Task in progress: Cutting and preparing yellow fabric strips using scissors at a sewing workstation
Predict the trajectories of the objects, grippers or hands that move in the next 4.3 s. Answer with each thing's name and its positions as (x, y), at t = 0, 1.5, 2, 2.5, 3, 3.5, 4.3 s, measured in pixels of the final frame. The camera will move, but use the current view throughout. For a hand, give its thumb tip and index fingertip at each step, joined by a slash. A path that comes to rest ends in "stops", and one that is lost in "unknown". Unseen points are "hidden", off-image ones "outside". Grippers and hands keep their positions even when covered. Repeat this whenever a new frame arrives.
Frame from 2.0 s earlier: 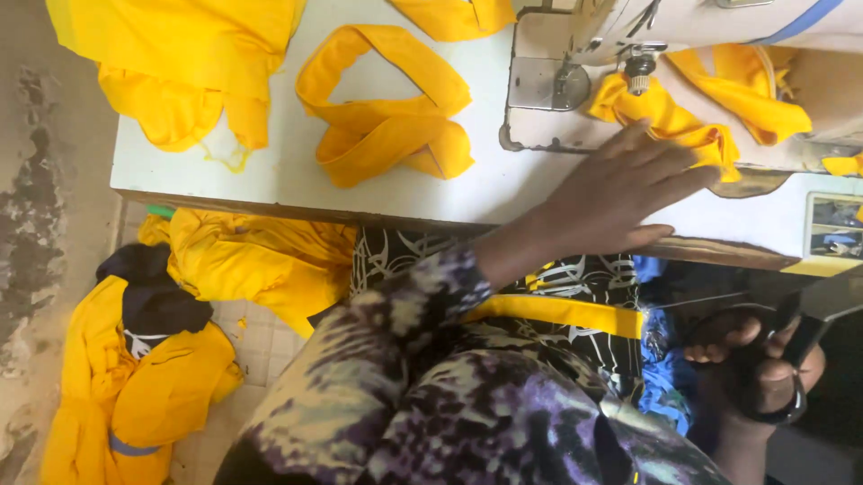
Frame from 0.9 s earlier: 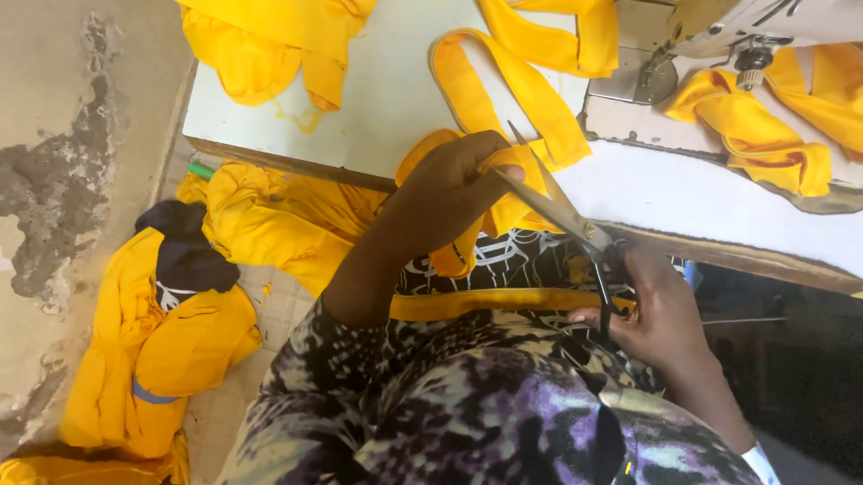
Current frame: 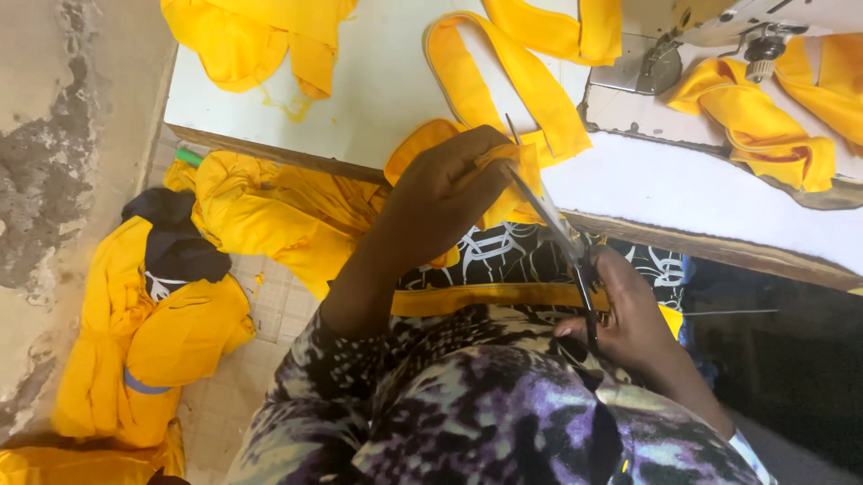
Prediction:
large black-handled scissors: (566, 245) (502, 236) (594, 264) (536, 249) (638, 239) (547, 236) (600, 255)
yellow fabric loop: (465, 182) (398, 161) (393, 174) (392, 164) (398, 147) (411, 156) (395, 141)
yellow fabric loop: (507, 84) (507, 84) (507, 84) (507, 84) (488, 68) (508, 53) (486, 84)
left hand: (509, 170)/(515, 170) (362, 153)/(359, 130) (464, 250)/(467, 185) (444, 201)/(443, 192) (535, 202)/(520, 135) (478, 217)/(477, 196) (484, 203)/(491, 169)
right hand: (551, 334)/(579, 272) (521, 312)/(535, 313) (644, 315)/(620, 334) (571, 298)/(555, 294) (667, 312)/(622, 313) (579, 292)/(570, 304) (635, 312)/(610, 327)

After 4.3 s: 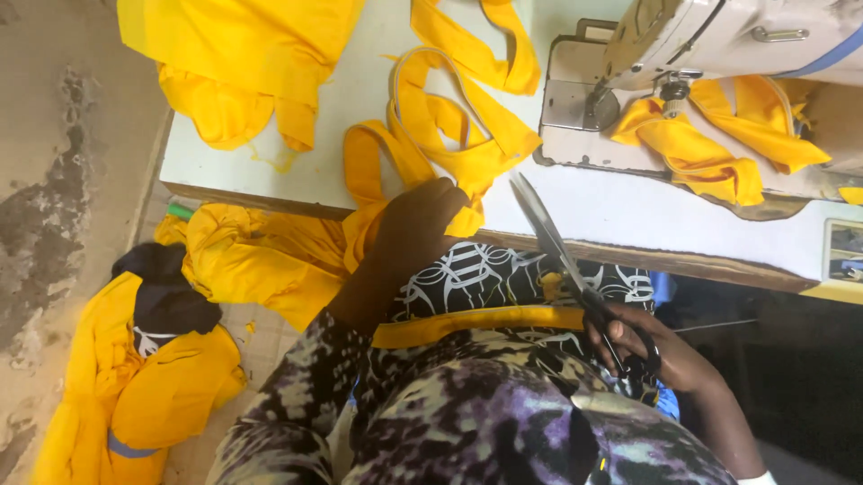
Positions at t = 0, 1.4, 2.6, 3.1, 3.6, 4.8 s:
large black-handled scissors: (573, 273) (545, 261) (545, 269) (444, 252) (512, 260) (496, 234)
yellow fabric loop: (378, 182) (344, 181) (331, 179) (334, 209) (312, 184) (316, 180)
yellow fabric loop: (458, 128) (398, 136) hidden hidden hidden hidden
yellow fabric loop: (479, 43) (479, 43) (390, 129) (386, 132) (404, 141) (389, 146)
left hand: (464, 233)/(467, 202) (449, 219)/(428, 184) (353, 161)/(333, 157) (367, 192)/(330, 181) (400, 219)/(401, 168) (404, 217)/(378, 201)
right hand: (610, 324)/(590, 342) (596, 323)/(569, 332) (597, 325)/(555, 331) (501, 286)/(477, 306) (554, 298)/(542, 322) (515, 296)/(530, 272)

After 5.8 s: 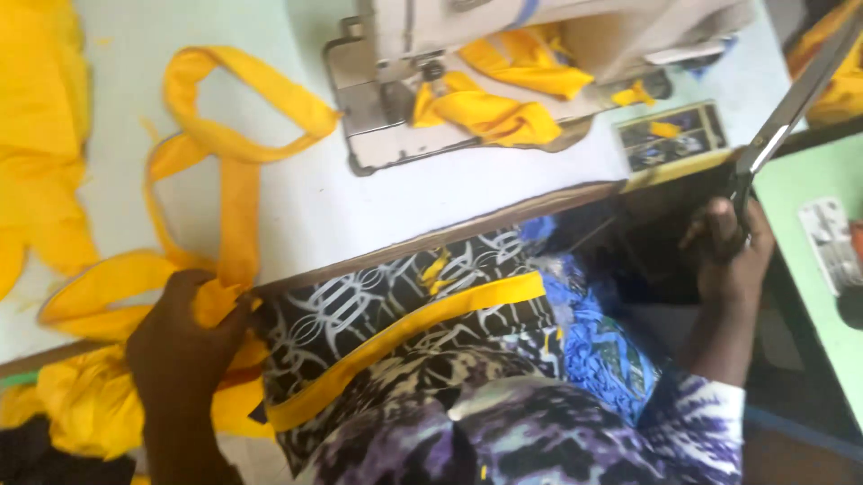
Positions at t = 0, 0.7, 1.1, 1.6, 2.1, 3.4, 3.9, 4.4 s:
large black-handled scissors: (758, 155) hidden hidden (728, 81) (728, 81) (728, 81) hidden hidden
yellow fabric loop: (119, 296) (110, 310) (96, 317) (197, 359) (540, 253) (691, 162) (551, 138) (549, 109)
yellow fabric loop: (209, 209) (201, 212) (198, 210) (217, 268) hidden hidden hidden hidden
yellow fabric loop: (245, 105) (245, 105) (245, 105) (279, 215) hidden hidden hidden hidden
yellow fabric loop: (526, 63) (526, 63) (526, 63) (526, 63) (526, 63) (510, 103) hidden hidden
left hand: (252, 301)/(208, 291) (256, 304)/(213, 286) (243, 304)/(209, 299) (264, 325)/(237, 309) (583, 240)/(617, 183) (519, 84)/(507, 78) (543, 178)/(517, 113) (23, 233)/outside
right hand: (707, 204)/(704, 218) (503, 147)/(502, 144) (319, 148)/(310, 139) (320, 268)/(315, 248) (532, 230)/(528, 198) (569, 132)/(593, 109) (529, 104)/(534, 81) (523, 137)/(529, 104)

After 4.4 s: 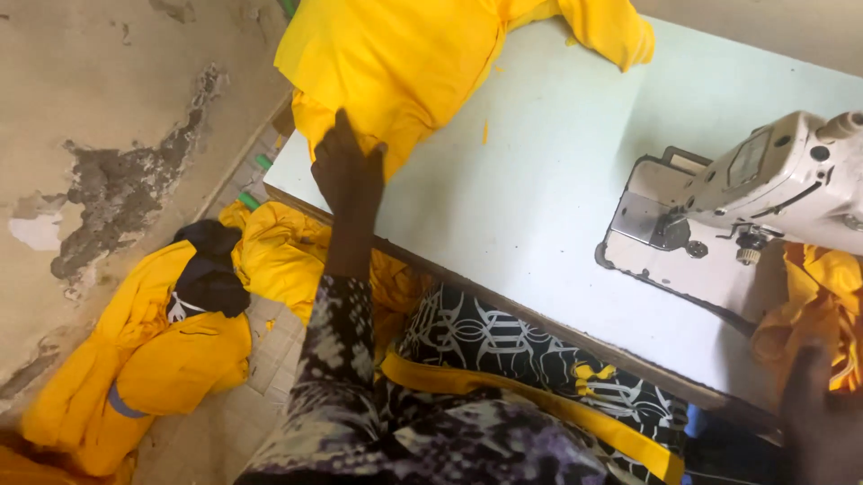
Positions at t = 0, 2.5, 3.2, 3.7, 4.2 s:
yellow shirt with blue stripes: (398, 67) outside (719, 387) (635, 387) (629, 381)
left hand: (383, 147)/(356, 127) (621, 331)/(645, 337) (575, 284)/(587, 272) (625, 313)/(647, 319) (622, 319)/(651, 286)
right hand: (800, 346)/(833, 323) outside (855, 419)/outside outside outside

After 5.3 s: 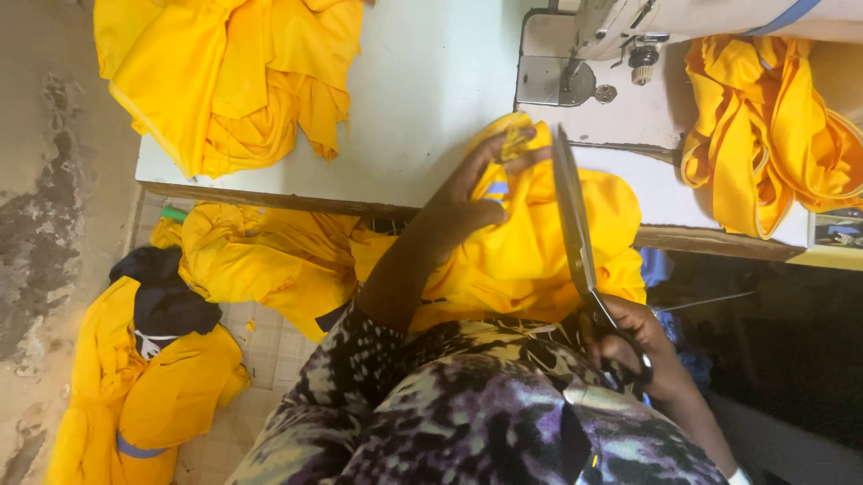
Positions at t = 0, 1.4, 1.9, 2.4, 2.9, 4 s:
yellow shirt with blue stripes: (533, 240) (499, 211) (468, 215) (519, 146) (448, 208) (446, 225)
left hand: (516, 214)/(544, 145) (475, 224)/(475, 204) (479, 241)/(459, 251) (314, 237)/(318, 194) (433, 142)/(413, 152) (390, 194)/(374, 165)

